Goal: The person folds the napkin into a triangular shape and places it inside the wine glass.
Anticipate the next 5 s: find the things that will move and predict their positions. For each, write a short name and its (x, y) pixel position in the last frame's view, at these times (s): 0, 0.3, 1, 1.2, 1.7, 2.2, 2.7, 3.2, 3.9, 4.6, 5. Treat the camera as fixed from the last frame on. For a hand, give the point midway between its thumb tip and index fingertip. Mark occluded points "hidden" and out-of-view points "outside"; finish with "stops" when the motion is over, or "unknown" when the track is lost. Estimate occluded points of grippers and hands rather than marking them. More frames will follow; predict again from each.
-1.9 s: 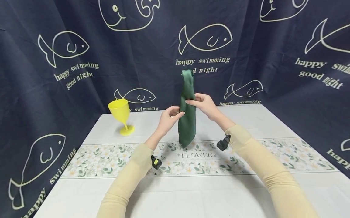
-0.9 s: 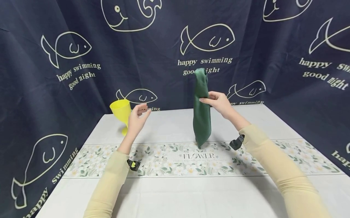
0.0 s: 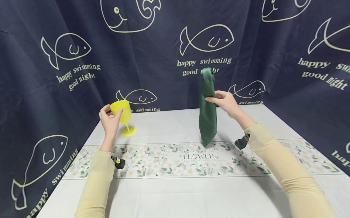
dark green satin napkin: (208, 107) (209, 106) (209, 106) (210, 106) (210, 106) (211, 106) (214, 106) (215, 105) (219, 105) (214, 105) (212, 107)
yellow plastic wine glass: (124, 116) (124, 116) (125, 116) (128, 117) (138, 116) (151, 117) (164, 118) (172, 120) (181, 121) (183, 123) (183, 123)
left hand: (118, 107) (118, 109) (122, 111) (128, 112) (138, 111) (152, 111) (165, 113) (173, 114) (183, 116) (185, 119) (185, 119)
right hand: (210, 97) (211, 96) (212, 96) (212, 96) (213, 96) (214, 96) (217, 96) (218, 95) (221, 95) (213, 95) (208, 99)

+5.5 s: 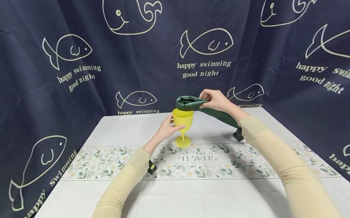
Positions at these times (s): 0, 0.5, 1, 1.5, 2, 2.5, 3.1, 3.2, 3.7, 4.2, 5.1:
dark green satin napkin: (207, 109) (200, 105) (196, 105) (194, 108) (198, 109) (200, 110) (199, 111) (198, 111) (198, 110) (198, 112) (200, 114)
left hand: (184, 120) (185, 120) (185, 120) (185, 120) (184, 120) (185, 120) (185, 120) (185, 120) (184, 118) (184, 108) (197, 106)
right hand: (204, 104) (201, 102) (197, 101) (195, 106) (200, 108) (205, 110) (203, 109) (202, 110) (202, 109) (203, 109) (204, 115)

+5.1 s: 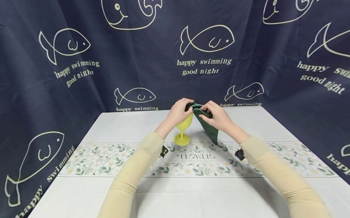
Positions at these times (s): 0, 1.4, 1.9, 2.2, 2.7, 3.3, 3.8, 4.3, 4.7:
dark green satin napkin: (199, 113) (187, 106) (189, 110) (188, 110) (182, 107) (175, 105) stops
left hand: (196, 105) (184, 95) (185, 97) (182, 97) (170, 87) (151, 78) (157, 80) (153, 77) (149, 78)
right hand: (204, 113) (202, 113) (201, 116) (198, 112) (197, 107) (196, 106) (197, 106) (197, 107) (197, 109)

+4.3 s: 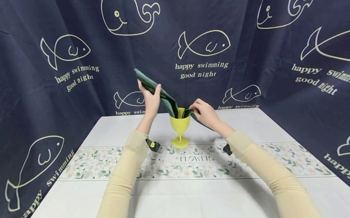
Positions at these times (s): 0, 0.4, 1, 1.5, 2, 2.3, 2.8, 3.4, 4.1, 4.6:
left hand: (151, 80) (148, 82) (146, 86) (141, 92) (138, 100) (139, 103) (136, 107) (132, 105) (169, 109) (176, 116)
right hand: (195, 110) (195, 111) (200, 114) (200, 114) (201, 112) (202, 112) (202, 113) (202, 114) (196, 116) (192, 118)

